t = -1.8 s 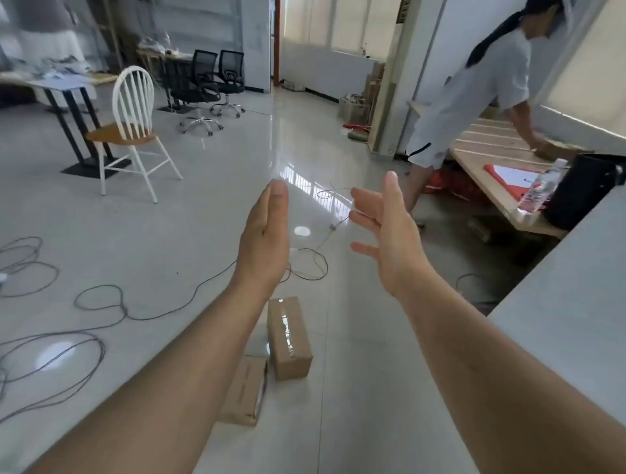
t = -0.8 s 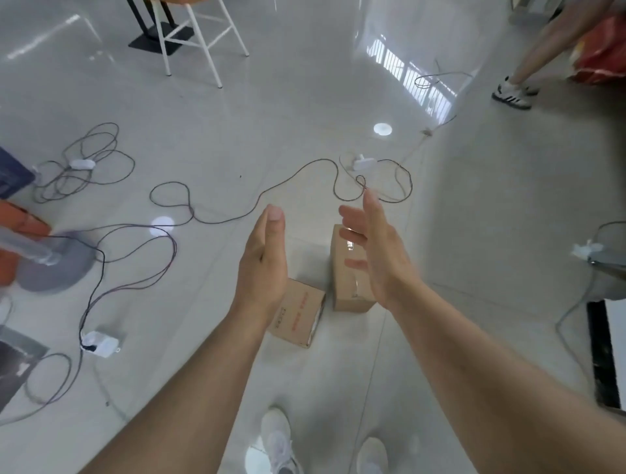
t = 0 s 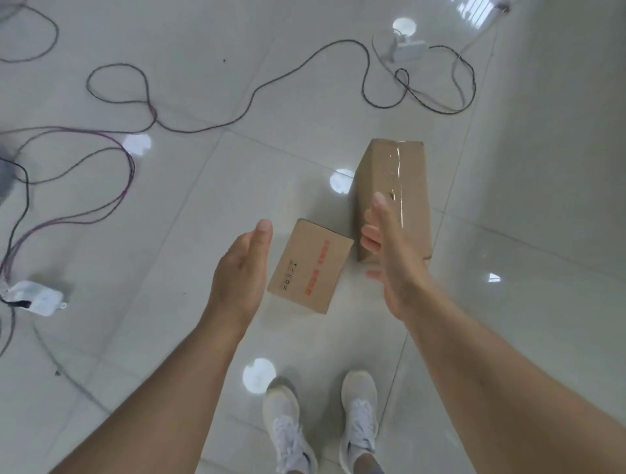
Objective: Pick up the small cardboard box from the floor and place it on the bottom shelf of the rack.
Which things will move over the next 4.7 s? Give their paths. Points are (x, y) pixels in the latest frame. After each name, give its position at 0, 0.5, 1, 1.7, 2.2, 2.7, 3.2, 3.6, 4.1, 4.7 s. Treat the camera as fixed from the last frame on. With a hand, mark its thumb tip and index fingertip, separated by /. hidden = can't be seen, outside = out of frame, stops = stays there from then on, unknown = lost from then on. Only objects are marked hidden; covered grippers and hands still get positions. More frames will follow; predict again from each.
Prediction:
small cardboard box with striped tape: (310, 266) (310, 266) (314, 264) (288, 269) (295, 271) (298, 272) (296, 273) (295, 262) (294, 263) (330, 248)
left hand: (262, 220)/(270, 223) (289, 244)/(272, 239) (296, 248)/(298, 257) (291, 262)/(275, 258) (266, 287)/(261, 277) (268, 287)/(262, 291) (256, 285)/(269, 295) (243, 276)/(258, 279) (284, 293)/(265, 276) (304, 298)/(279, 255)
right hand: (371, 198)/(355, 207) (338, 249)/(337, 257) (331, 259)/(328, 262) (330, 268)/(327, 278) (326, 278)/(325, 282) (319, 281)/(326, 280) (321, 259)/(338, 235) (327, 262)/(333, 277) (319, 295)/(322, 279) (364, 303)/(384, 285)

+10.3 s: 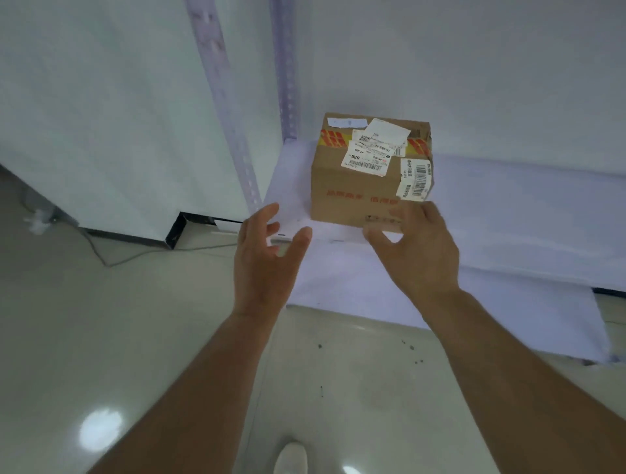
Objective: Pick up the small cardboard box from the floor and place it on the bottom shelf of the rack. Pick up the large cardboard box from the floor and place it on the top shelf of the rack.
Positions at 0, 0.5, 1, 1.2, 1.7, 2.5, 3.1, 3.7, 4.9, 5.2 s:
left hand: (306, 228)/(279, 202) outside outside unknown
right hand: (367, 227)/(392, 211) (56, 375)/(97, 341) outside unknown

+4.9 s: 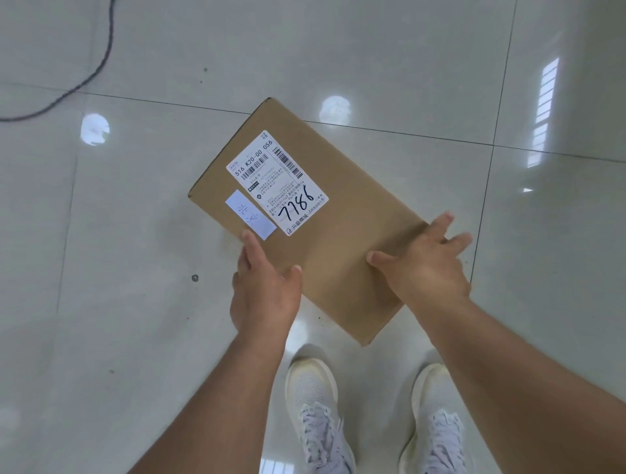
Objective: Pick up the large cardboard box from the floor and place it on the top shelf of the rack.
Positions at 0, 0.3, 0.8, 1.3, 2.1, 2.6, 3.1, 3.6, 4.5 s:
large cardboard box with clear tape: (318, 223) (327, 222) (333, 220) (337, 219) outside hidden hidden hidden hidden
left hand: (291, 260)/(239, 227) (300, 266)/(270, 254) (277, 253)/(213, 243) (270, 267)/(235, 240) (216, 206)/(133, 78) unknown
right hand: (372, 253)/(451, 210) (402, 236)/(467, 191) (425, 222)/(443, 212) (431, 259)/(439, 231) outside unknown

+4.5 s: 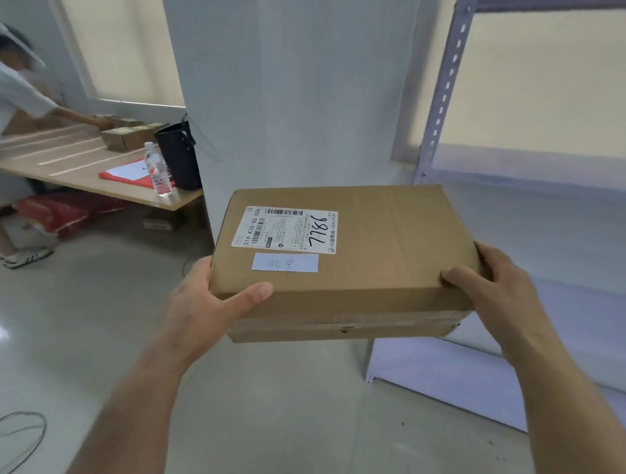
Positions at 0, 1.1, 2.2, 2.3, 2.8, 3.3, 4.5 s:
large cardboard box with clear tape: (344, 262) outside (585, 137) (582, 137) (567, 141) (552, 139) (547, 136)
left hand: (271, 288)/(243, 257) (573, 180)/(514, 171) (547, 110)/(507, 118) (541, 111)/(503, 119) (513, 156)/(485, 131) (505, 151)/(476, 131) (500, 146)/(470, 129)
right hand: (442, 268)/(451, 238) outside outside outside outside (612, 163)/(624, 149) (604, 157)/(618, 145)

